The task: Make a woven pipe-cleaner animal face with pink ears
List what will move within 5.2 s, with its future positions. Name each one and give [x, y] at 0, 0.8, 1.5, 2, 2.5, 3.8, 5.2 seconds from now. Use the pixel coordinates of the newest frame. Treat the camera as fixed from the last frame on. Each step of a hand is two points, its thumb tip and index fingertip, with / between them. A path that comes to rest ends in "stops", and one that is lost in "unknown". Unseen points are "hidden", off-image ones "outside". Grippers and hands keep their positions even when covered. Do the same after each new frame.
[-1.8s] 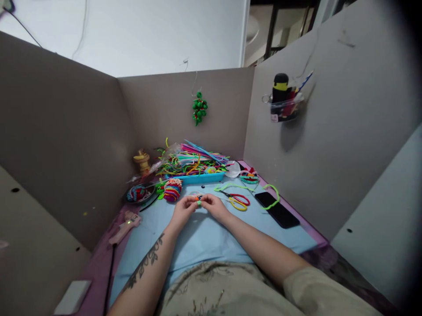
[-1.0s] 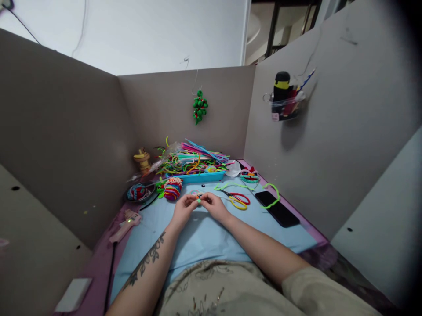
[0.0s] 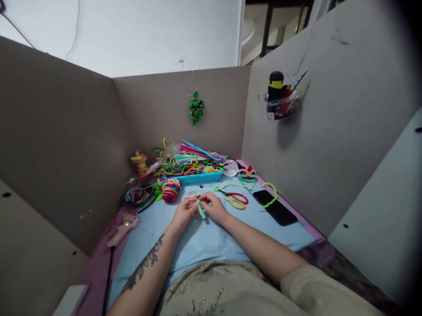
mint green pipe-cleaner bow: [200, 208] [196, 207] [196, 207] [200, 203] [206, 189] [186, 180] [196, 165]
left hand: [200, 204]/[200, 200] [198, 203]/[195, 198] [197, 202]/[194, 199] [198, 201]/[195, 198] [204, 188]/[207, 192] [183, 182]/[184, 183] [193, 166]/[194, 165]
right hand: [202, 202]/[200, 202] [200, 203]/[199, 204] [199, 204]/[198, 204] [198, 205]/[198, 202] [208, 190]/[205, 189] [187, 181]/[184, 177] [197, 165]/[197, 169]

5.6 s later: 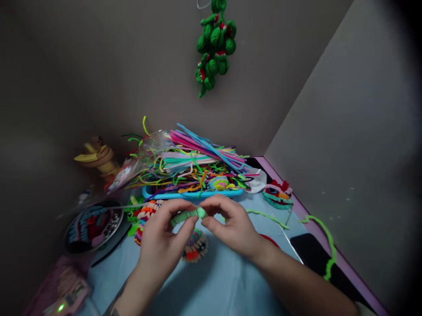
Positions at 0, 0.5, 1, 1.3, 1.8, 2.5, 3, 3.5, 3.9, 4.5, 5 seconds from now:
left hand: [194, 218]/[192, 207] [193, 220]/[192, 210] [196, 218]/[198, 211] [197, 218]/[199, 216] [196, 217]/[197, 216] [196, 220]/[197, 220] [196, 221]/[199, 218] [197, 216]/[194, 214] [197, 219]/[194, 216] [200, 215]/[199, 216] [199, 215]/[199, 224]
right hand: [202, 220]/[200, 209] [207, 217]/[203, 218] [207, 216]/[202, 211] [205, 217]/[201, 214] [206, 217]/[199, 214] [205, 221]/[200, 221] [204, 212]/[206, 211] [204, 216]/[200, 215] [205, 216]/[202, 218] [204, 211]/[201, 211] [206, 212]/[202, 214]

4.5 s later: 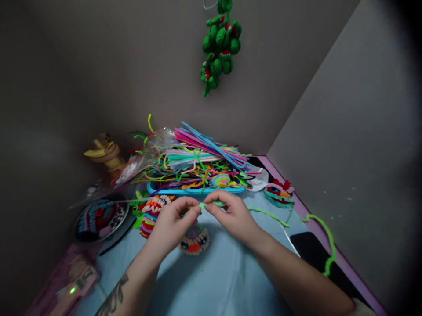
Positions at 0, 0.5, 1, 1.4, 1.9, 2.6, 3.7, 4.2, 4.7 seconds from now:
left hand: [203, 208]/[202, 210] [201, 208]/[201, 217] [202, 209]/[201, 219] [200, 208]/[200, 213] [202, 210]/[200, 209] stops

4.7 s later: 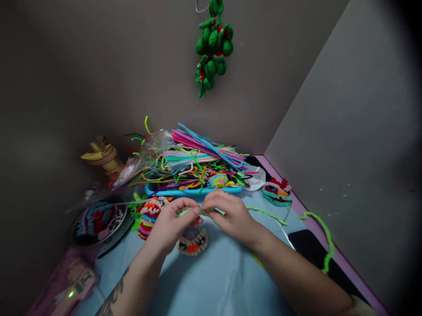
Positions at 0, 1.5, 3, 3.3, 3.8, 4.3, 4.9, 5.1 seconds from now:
left hand: [200, 208]/[198, 208] [204, 214]/[198, 211] [202, 213]/[193, 210] [202, 216]/[194, 212] [200, 222]/[199, 218] [198, 216]/[196, 208] [200, 216]/[200, 213] [198, 213]/[200, 206]
right hand: [208, 211]/[201, 212] [207, 222]/[204, 220] [208, 214]/[203, 209] [208, 217]/[202, 213] [207, 223]/[205, 218] [209, 215]/[206, 205] [205, 211]/[205, 207] [208, 207]/[208, 203]

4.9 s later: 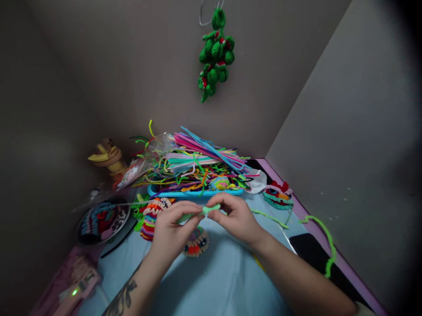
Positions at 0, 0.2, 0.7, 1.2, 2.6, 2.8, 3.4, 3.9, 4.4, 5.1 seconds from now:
left hand: [202, 216]/[202, 214] [200, 213]/[202, 207] [199, 213]/[202, 208] [200, 213]/[201, 207] [199, 211]/[201, 200] [200, 213]/[201, 208] [200, 213]/[199, 208] [199, 218]/[204, 214] [197, 222]/[207, 221] [200, 214]/[201, 211]
right hand: [207, 212]/[207, 208] [210, 208]/[210, 204] [209, 210]/[211, 209] [208, 209]/[211, 205] [208, 210]/[207, 206] [207, 212]/[206, 210] [208, 212]/[207, 209] [208, 213]/[207, 212] [206, 215]/[206, 217] [209, 213]/[204, 210]

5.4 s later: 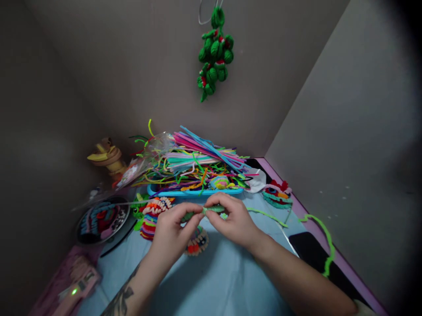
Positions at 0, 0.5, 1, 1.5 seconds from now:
left hand: [201, 215]/[203, 211] [200, 217]/[202, 212] [201, 211]/[199, 202] [197, 213]/[199, 208]

